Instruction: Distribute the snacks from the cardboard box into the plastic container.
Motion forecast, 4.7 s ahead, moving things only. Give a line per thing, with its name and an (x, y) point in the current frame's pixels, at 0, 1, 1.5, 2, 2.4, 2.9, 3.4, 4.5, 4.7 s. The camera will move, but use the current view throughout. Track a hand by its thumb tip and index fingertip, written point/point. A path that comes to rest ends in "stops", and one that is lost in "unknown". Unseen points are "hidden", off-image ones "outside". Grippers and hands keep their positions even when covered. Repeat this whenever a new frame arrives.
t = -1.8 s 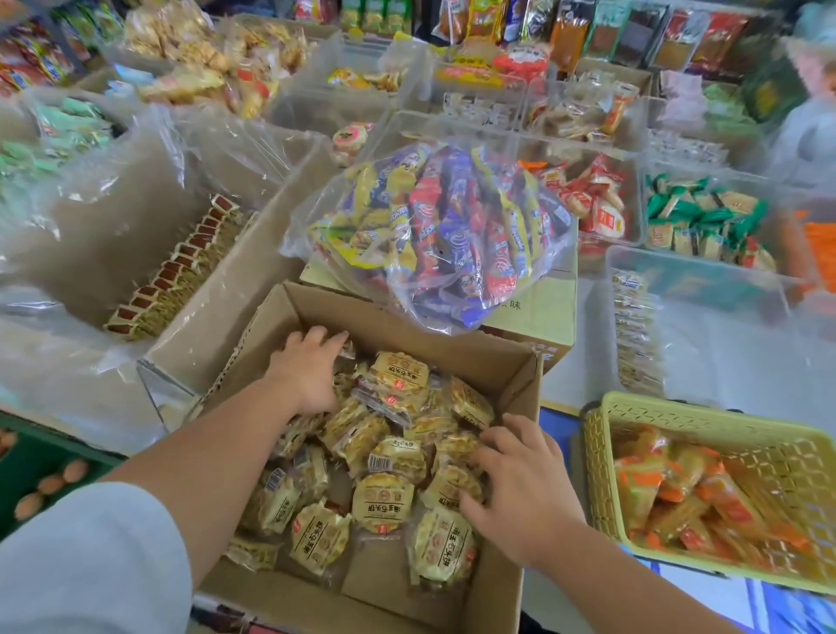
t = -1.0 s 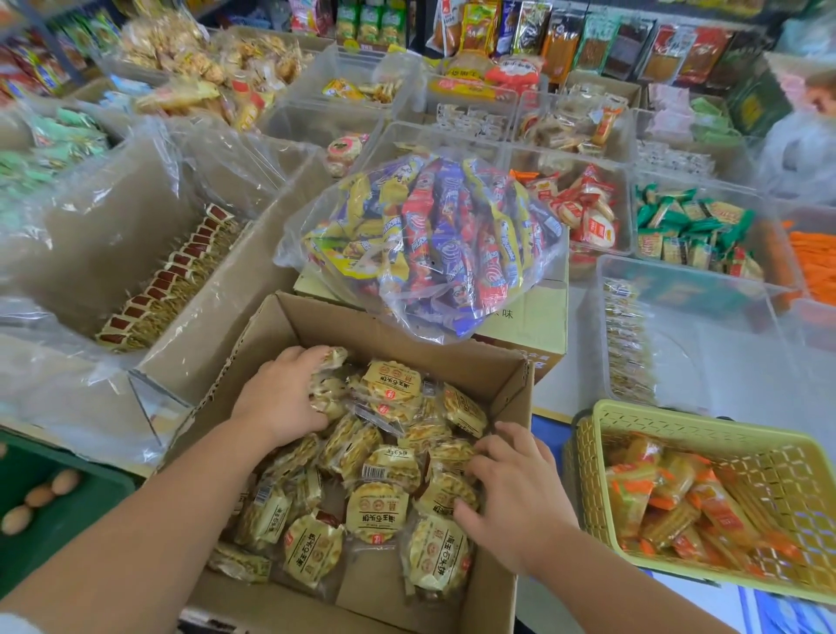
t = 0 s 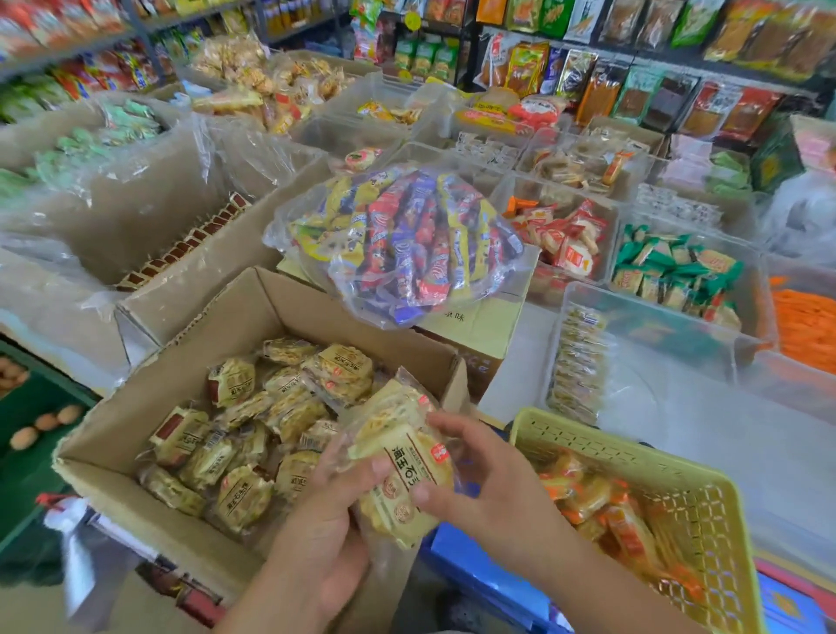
yellow wrapped biscuit pack: (398, 464) (708, 425) (698, 398) (618, 432) (618, 432) (612, 427) hidden (625, 435) (625, 435)
yellow wrapped biscuit pack: hidden (607, 432) (611, 424) (594, 423) (594, 427) (596, 435) (642, 433) (601, 417) (604, 416)
yellow wrapped biscuit pack: (389, 457) (599, 426) (604, 418) (588, 417) (587, 421) (591, 429) (625, 432) (584, 432) (584, 436)
left hand: (405, 485)/(397, 426) (614, 424)/(573, 395) (622, 416)/(577, 385) (600, 416)/(552, 385) (596, 418)/(550, 387) (596, 427)/(558, 395) (643, 419)/(594, 400) (575, 398)/(557, 382) (576, 403)/(557, 386)
right hand: (408, 490)/(423, 416) (747, 426)/(721, 408) (703, 408)/(711, 396) (622, 434)/(625, 427) (623, 446)/(609, 422) (617, 433)/(606, 414) (686, 493)/(664, 398) (617, 405)/(607, 411) (602, 418)/(598, 402)

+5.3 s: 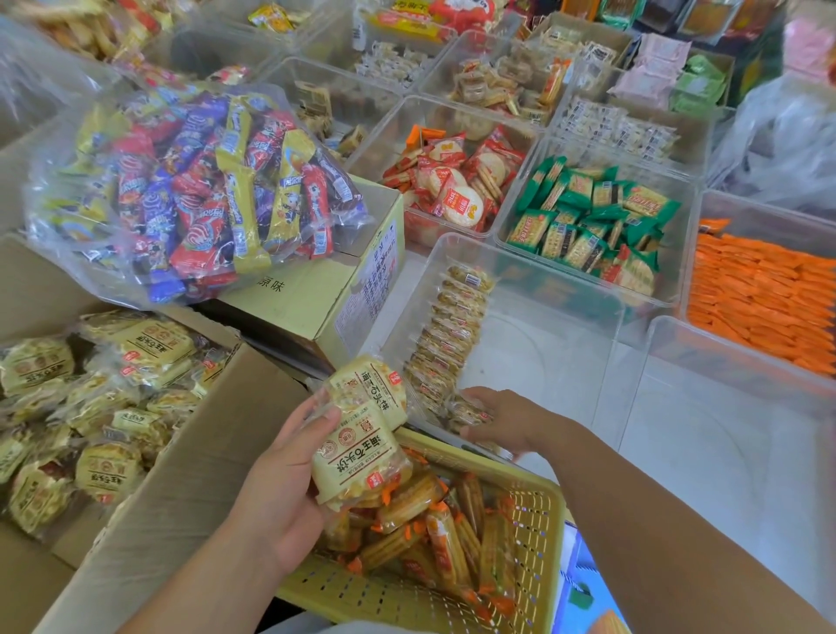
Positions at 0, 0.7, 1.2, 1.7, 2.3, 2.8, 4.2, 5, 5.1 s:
clear plastic container: (512, 342) (512, 342) (512, 342) (512, 342) (512, 342) (512, 342) (537, 369) stops
yellow wrapped biscuit pack: (468, 412) (477, 403) (493, 409) (511, 416) stops
yellow wrapped biscuit pack: (370, 390) (389, 391) (447, 428) (522, 367) (476, 391) hidden (525, 403) stops
yellow wrapped biscuit pack: (357, 455) (363, 453) (378, 461) (368, 434) (370, 438) (390, 411) (513, 392) (522, 390) (521, 389)
left hand: (341, 414)/(341, 388) (346, 410)/(356, 384) (371, 426)/(394, 412) (352, 423)/(360, 393) (349, 422)/(362, 398) (363, 405)/(379, 380) (454, 394)/(429, 343) (439, 395)/(429, 344) (439, 395)/(431, 344)
right hand: (461, 431)/(460, 388) (462, 424)/(481, 358) (471, 441)/(440, 407) (525, 375)/(526, 370) (458, 394)/(477, 375) (452, 448)/(428, 369) (507, 383)/(502, 371) (546, 381)/(524, 398) (546, 381)/(524, 396)

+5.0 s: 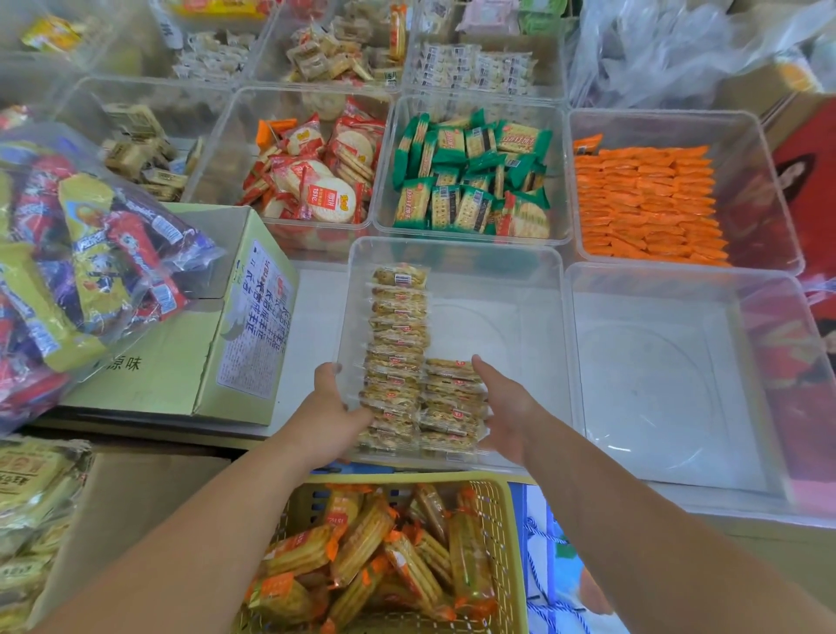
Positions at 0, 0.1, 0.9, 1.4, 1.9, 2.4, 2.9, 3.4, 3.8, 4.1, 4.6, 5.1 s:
yellow wrapped biscuit pack: hidden hidden hidden hidden hidden outside outside outside outside (400, 482) (481, 330) (442, 360)
yellow wrapped biscuit pack: hidden hidden hidden hidden hidden hidden hidden hidden hidden (323, 454) (354, 424) (350, 425)
yellow wrapped biscuit pack: hidden hidden hidden hidden outside outside outside outside outside (348, 531) (375, 482) (375, 480)
left hand: (365, 412)/(341, 361) (365, 412)/(343, 360) (93, 620)/(84, 580) outside outside outside outside outside (171, 577)/(265, 531) (303, 460)/(348, 435) (322, 428)/(356, 414) (312, 428)/(349, 413)
right hand: (469, 358)/(456, 381) (469, 358)/(455, 379) (167, 510)/(194, 449) outside outside/(11, 628) outside/(25, 631) outside outside outside/(230, 621) (442, 527)/(399, 459) (483, 333)/(492, 320) (445, 351)/(454, 361)

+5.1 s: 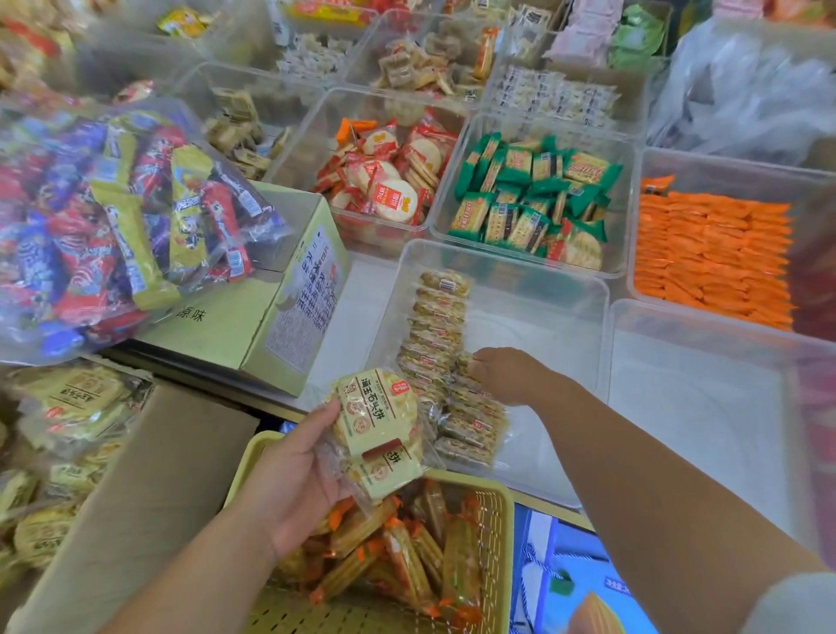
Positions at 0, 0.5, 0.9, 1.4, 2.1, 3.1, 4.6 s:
yellow wrapped biscuit pack: (375, 408) (379, 410) (387, 422) (453, 395) (477, 353) stops
yellow wrapped biscuit pack: (388, 464) (383, 477) (373, 510) (381, 488) (383, 463) (384, 462) (472, 333)
left hand: (341, 403)/(376, 397) (345, 405)/(373, 402) (364, 414)/(388, 423) (355, 398)/(388, 418) (362, 422)/(383, 417) (379, 376)/(403, 386) (416, 424)/(362, 344)
right hand: (475, 361)/(482, 373) (458, 363)/(476, 334) (430, 450)/(404, 395) (475, 408)/(463, 389) (489, 343)/(489, 356) (429, 471)/(419, 415) (483, 333)/(484, 323)

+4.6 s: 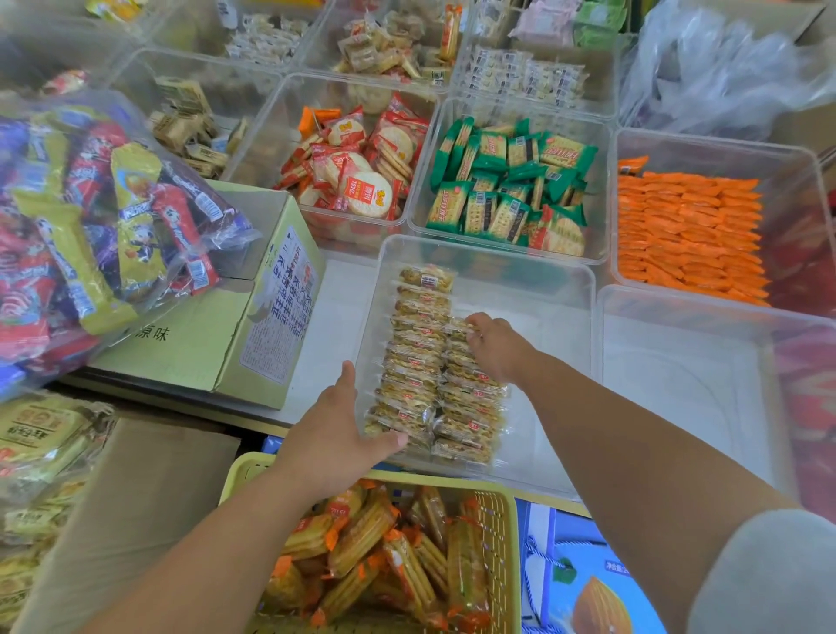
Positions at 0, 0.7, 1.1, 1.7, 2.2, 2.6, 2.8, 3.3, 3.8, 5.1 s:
yellow wrapped biscuit pack: (461, 332) (479, 334) stops
yellow wrapped biscuit pack: hidden hidden hidden outside outside outside outside outside outside (320, 614)
yellow wrapped biscuit pack: hidden (20, 593) (20, 593) (20, 593) (20, 593) outside outside outside outside (252, 455)
yellow wrapped biscuit pack: hidden (46, 528) (46, 528) (46, 528) (6, 578) outside outside outside outside (218, 467)
left hand: (410, 433)/(345, 351) (101, 602)/(101, 556) outside (29, 564)/(40, 484) outside/(26, 544) outside outside/(10, 570) outside outside (240, 492)/(286, 453)
right hand: (470, 329)/(469, 318) (146, 551)/(158, 476) outside outside/(23, 597) outside/(26, 595) outside/(23, 595) outside/(21, 597) outside/(7, 584) outside outside/(306, 568)

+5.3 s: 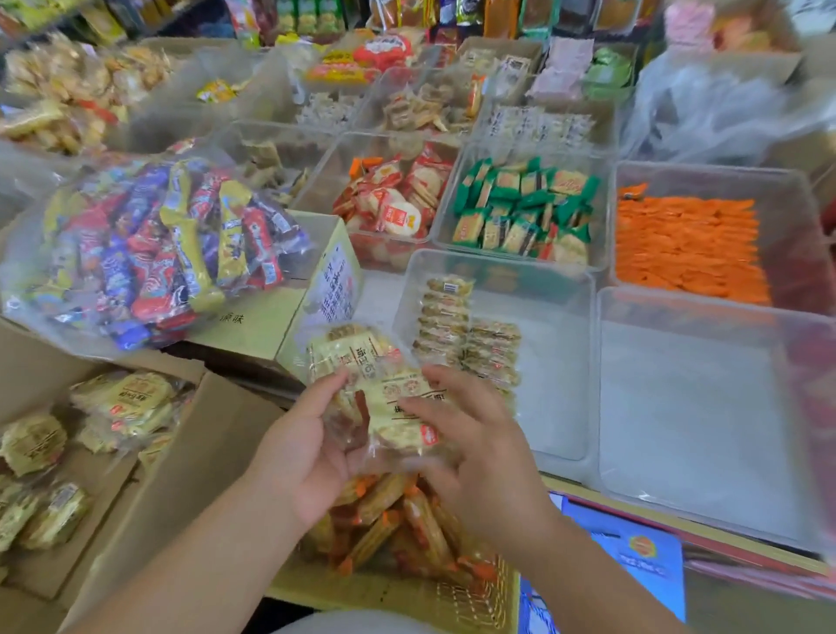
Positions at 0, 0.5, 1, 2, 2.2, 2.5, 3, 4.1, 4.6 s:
yellow wrapped biscuit pack: (402, 410) (519, 296) (488, 314) stops
yellow wrapped biscuit pack: (353, 359) (395, 345) (386, 341) (377, 355) (401, 364) (414, 357) (510, 281) (490, 296) (490, 296)
yellow wrapped biscuit pack: (337, 356) (375, 341) (369, 342) (366, 349) (382, 345) (376, 350) (391, 343) (414, 358) (439, 397)
left hand: (353, 371)/(368, 368) (380, 361)/(379, 355) (378, 366)/(374, 358) (366, 363)/(377, 366) (398, 354)/(402, 365) (364, 338)/(387, 353) (383, 346)/(392, 339) (378, 382)/(406, 342) (416, 402)/(406, 367)
right hand: (412, 449)/(405, 400) (512, 307)/(517, 298) (492, 318)/(490, 309) (450, 349)/(442, 297) (430, 410)/(391, 350) (441, 373)/(418, 346) (519, 283)/(518, 277) (453, 318)/(433, 332) (453, 386)/(467, 333)

